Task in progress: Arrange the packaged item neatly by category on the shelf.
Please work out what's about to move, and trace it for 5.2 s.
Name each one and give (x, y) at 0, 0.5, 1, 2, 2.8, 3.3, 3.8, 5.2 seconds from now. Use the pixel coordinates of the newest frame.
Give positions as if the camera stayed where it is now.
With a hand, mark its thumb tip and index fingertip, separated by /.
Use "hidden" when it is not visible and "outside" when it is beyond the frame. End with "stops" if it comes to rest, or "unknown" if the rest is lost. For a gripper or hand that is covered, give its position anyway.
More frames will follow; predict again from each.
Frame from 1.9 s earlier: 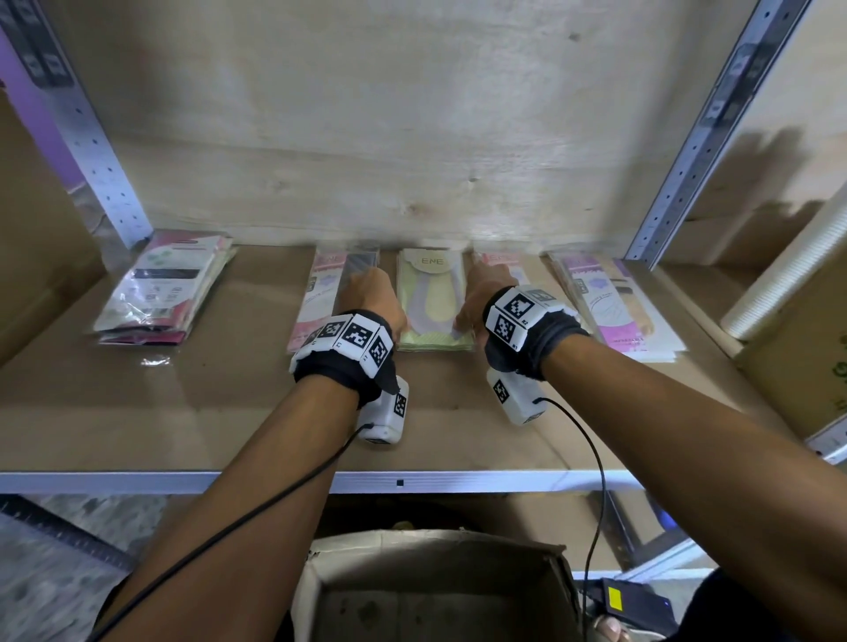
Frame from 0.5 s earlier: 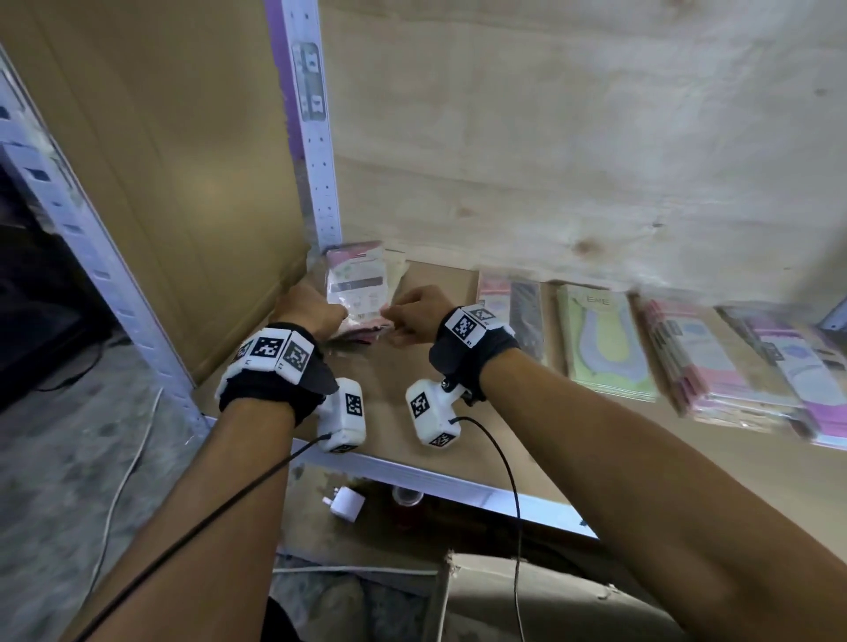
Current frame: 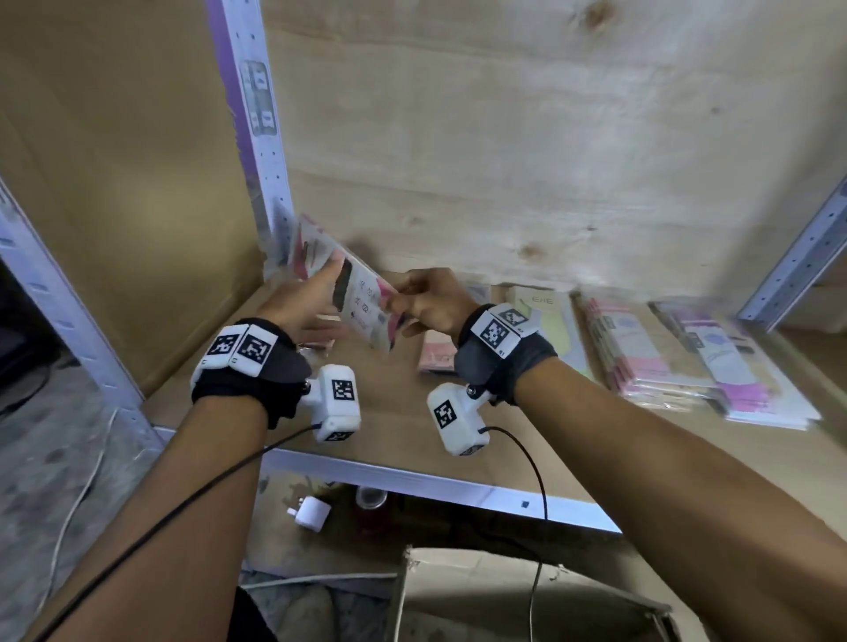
pink and black stocking packet: (344, 282) (454, 292) (539, 342) (571, 331) (515, 288) (471, 298) (463, 316) (461, 317)
left hand: (344, 249)/(344, 288) (445, 284)/(449, 283) (474, 265)/(464, 269) (506, 299)/(515, 310) (477, 305)/(475, 321) (452, 334)/(440, 322) (442, 348)/(433, 338) (310, 301)/(293, 293)
right hand: (386, 309)/(388, 304) (519, 307)/(523, 295) (599, 356)/(584, 348) (651, 334)/(640, 325) (557, 322)/(575, 310) (490, 333)/(509, 335) (477, 351)/(493, 333) (399, 314)/(394, 311)

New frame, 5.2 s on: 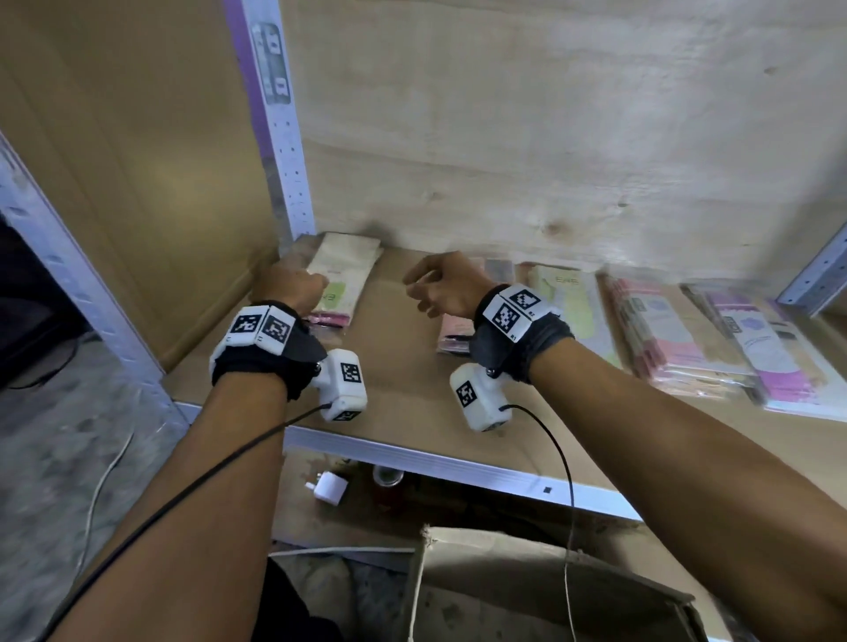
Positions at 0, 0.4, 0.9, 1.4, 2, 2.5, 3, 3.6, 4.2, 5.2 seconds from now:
light green ENE sock packet: (339, 275) (335, 273) (364, 275) (471, 239) (575, 329) (634, 325) (628, 309) (605, 278) (591, 311) (582, 320)
left hand: (327, 279)/(309, 270) (311, 298)/(307, 303) (320, 309)/(329, 273) (463, 244)/(466, 226) (524, 251)/(516, 254) (567, 261)/(561, 266) (608, 350)/(598, 338) (576, 306)/(553, 297) (557, 332)/(532, 311) (404, 247)/(393, 248)
right hand: (418, 293)/(412, 290) (360, 310)/(359, 302) (420, 264)/(413, 255) (543, 219)/(526, 235) (629, 357)/(607, 341) (700, 346)/(684, 334) (645, 355)/(654, 338) (606, 317)/(637, 289) (594, 344)/(620, 307) (516, 277)/(513, 267)

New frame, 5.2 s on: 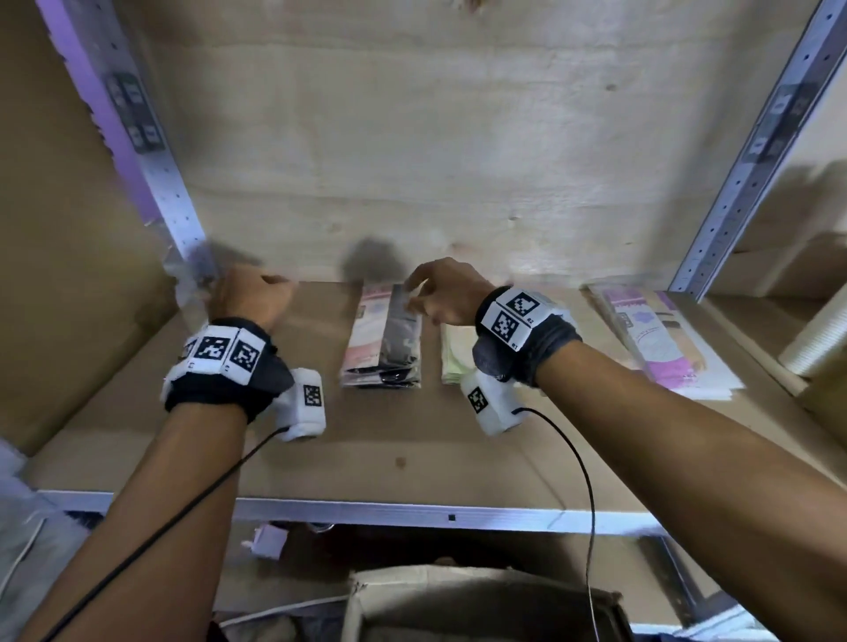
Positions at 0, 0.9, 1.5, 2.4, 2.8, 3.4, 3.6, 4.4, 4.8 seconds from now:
pink and black stocking packet: hidden (246, 333) (347, 241) (516, 354) (536, 360) (494, 371) (486, 368) (383, 295) (382, 313)
left hand: (292, 286)/(284, 287) (204, 361)/(210, 372) (301, 264)/(291, 260) (462, 303)/(460, 307) (456, 294)/(456, 308) (435, 286)/(446, 302) (390, 262)/(428, 283) (360, 310)/(352, 298) (355, 332)/(350, 322)
right hand: (404, 304)/(404, 293) (268, 354)/(274, 348) (403, 214)/(387, 229) (556, 376)/(537, 358) (591, 355)/(588, 349) (563, 385)/(553, 387) (558, 378)/(552, 377) (397, 319)/(419, 330) (391, 334)/(418, 330)

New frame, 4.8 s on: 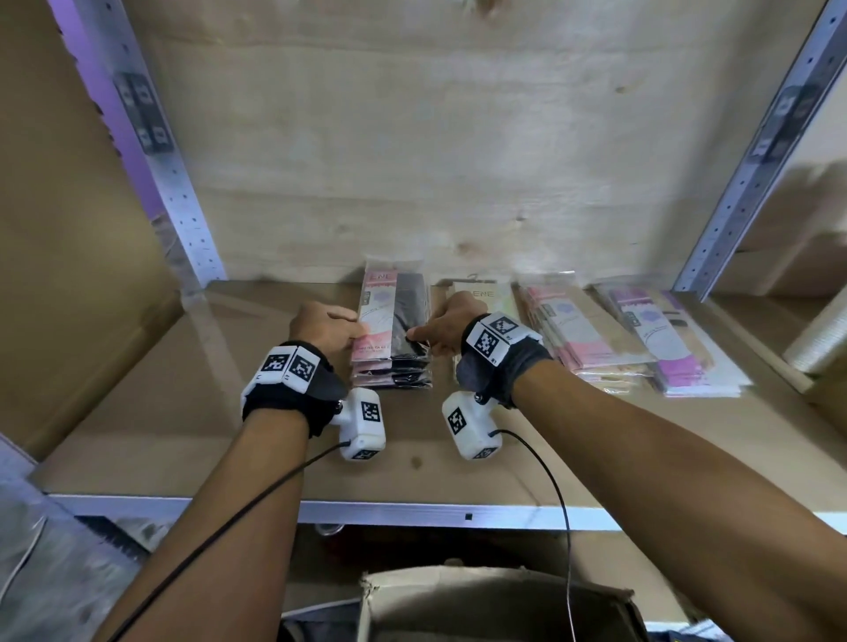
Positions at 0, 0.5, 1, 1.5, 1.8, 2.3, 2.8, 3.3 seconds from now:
left hand: (365, 333)/(359, 323) (368, 339)/(363, 327) (393, 258)/(377, 263) (603, 327)/(585, 336) (604, 337)/(583, 340) (601, 337)/(581, 340) (614, 319)/(587, 324) (711, 331)/(683, 331)
right hand: (403, 334)/(428, 331) (406, 342)/(427, 335) (481, 281)/(490, 281) (651, 331)/(642, 317) (632, 346)/(634, 330) (623, 357)/(628, 360) (672, 330)/(663, 319) (735, 355)/(724, 341)

